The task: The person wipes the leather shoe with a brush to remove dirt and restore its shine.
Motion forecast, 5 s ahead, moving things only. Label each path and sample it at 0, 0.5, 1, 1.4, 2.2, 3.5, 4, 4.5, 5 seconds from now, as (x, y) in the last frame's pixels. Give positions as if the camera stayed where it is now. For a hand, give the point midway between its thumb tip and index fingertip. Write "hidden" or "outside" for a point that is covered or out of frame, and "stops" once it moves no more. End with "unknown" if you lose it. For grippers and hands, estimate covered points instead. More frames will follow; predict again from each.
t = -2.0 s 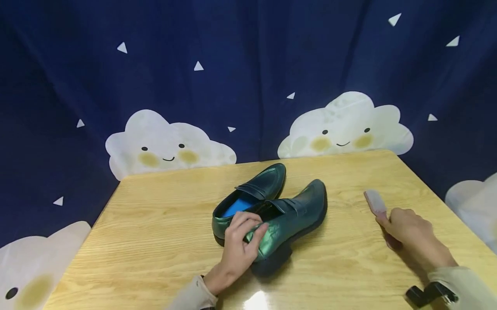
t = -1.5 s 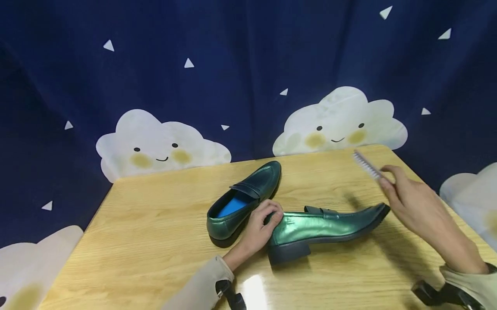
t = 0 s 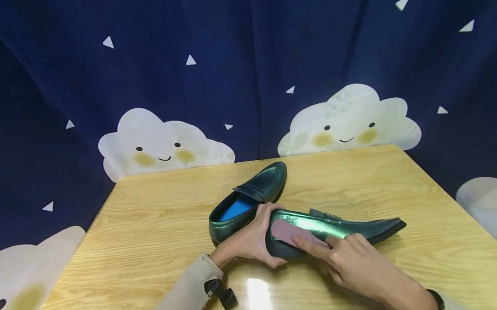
green leather loafer: (332, 230) (333, 230) (335, 228) (334, 229) (346, 230) (348, 232) (343, 230) (348, 228) (341, 230)
pink shoe brush: (296, 236) (294, 247) (304, 223) (303, 226) (324, 223) (323, 232) (318, 241) (326, 225) (315, 245)
left hand: (285, 233) (285, 233) (285, 233) (285, 233) (289, 234) (304, 234) stops
right hand: (306, 247) (306, 252) (312, 243) (311, 247) (329, 245) (333, 250) (334, 253) (335, 247) (331, 255)

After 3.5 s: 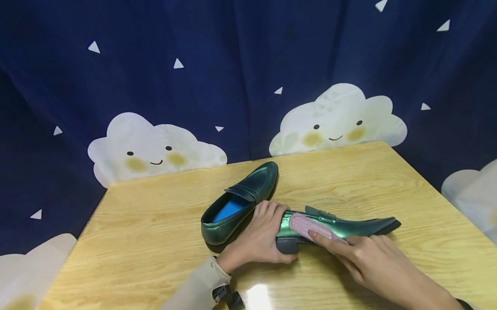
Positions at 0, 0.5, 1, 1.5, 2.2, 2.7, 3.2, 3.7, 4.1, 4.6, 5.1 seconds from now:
green leather loafer: (337, 228) (332, 227) (338, 224) (331, 226) (332, 223) (330, 224) (335, 222) (330, 223) (333, 223) (321, 232) (334, 223)
pink shoe brush: (311, 229) (307, 237) (314, 222) (304, 241) (306, 220) (303, 231) (309, 219) (307, 230) (308, 224) (314, 215) (312, 225)
right hand: (322, 245) (323, 248) (324, 243) (320, 251) (314, 235) (314, 242) (321, 237) (321, 241) (321, 240) (326, 234) (327, 241)

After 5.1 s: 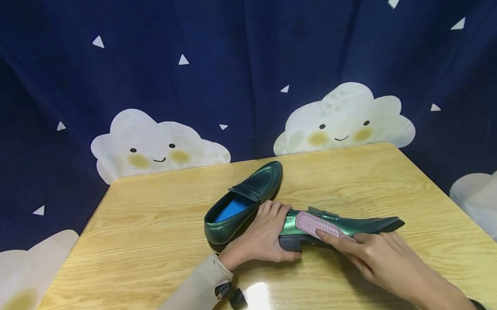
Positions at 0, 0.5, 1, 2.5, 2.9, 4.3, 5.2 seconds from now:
green leather loafer: (340, 226) (340, 228) (338, 226) (337, 232) (337, 234) (336, 231) (342, 239)
pink shoe brush: (318, 227) (330, 239) (337, 242) (383, 234) (395, 227) hidden (403, 221)
left hand: (298, 231) (298, 232) (297, 230) (298, 233) (298, 235) (303, 239) (318, 242)
right hand: (333, 244) (346, 255) (356, 256) (398, 257) (407, 252) unknown

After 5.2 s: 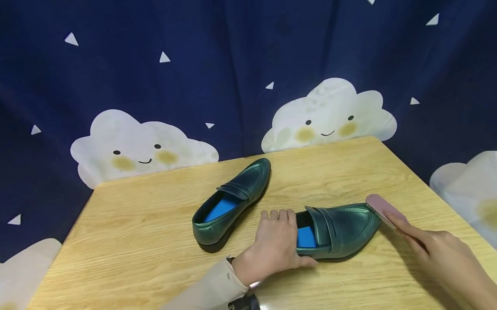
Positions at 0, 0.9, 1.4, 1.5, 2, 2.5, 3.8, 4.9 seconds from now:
pink shoe brush: (386, 212) (382, 210) (371, 212) (369, 212) (356, 214) (364, 213) (365, 234) (374, 210)
right hand: (396, 226) (382, 227) unknown

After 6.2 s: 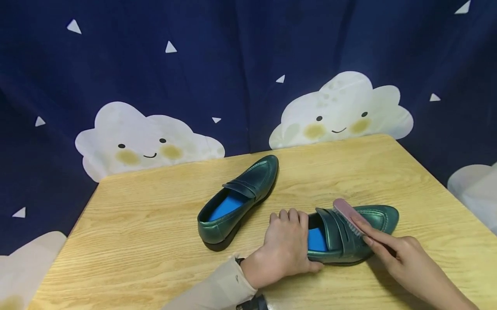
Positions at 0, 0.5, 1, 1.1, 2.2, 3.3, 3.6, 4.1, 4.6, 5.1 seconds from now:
pink shoe brush: (352, 218) (353, 218) (351, 217) (342, 225) (353, 218) (341, 229) (334, 234) (367, 213) (377, 208) (352, 220)
right hand: (364, 230) (365, 231) (366, 235) (361, 240) (368, 238) (359, 245) (350, 249) (373, 229) (382, 224) (364, 235)

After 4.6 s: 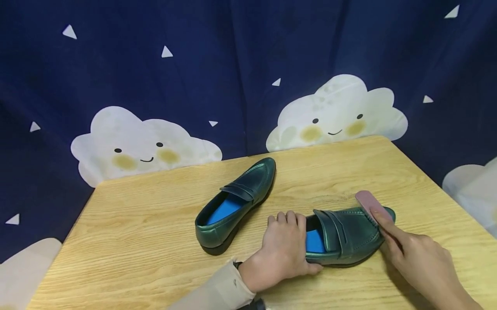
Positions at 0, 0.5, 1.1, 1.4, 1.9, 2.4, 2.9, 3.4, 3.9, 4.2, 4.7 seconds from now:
pink shoe brush: (374, 209) (349, 221) (342, 225) (340, 226) (356, 212) (345, 226) (353, 232) (351, 234) (345, 226) (351, 260) (335, 249)
right hand: (378, 225) (361, 236) (356, 243) (353, 245) (363, 235) (352, 250) (359, 260) (360, 263) (359, 254) (373, 276) (348, 265)

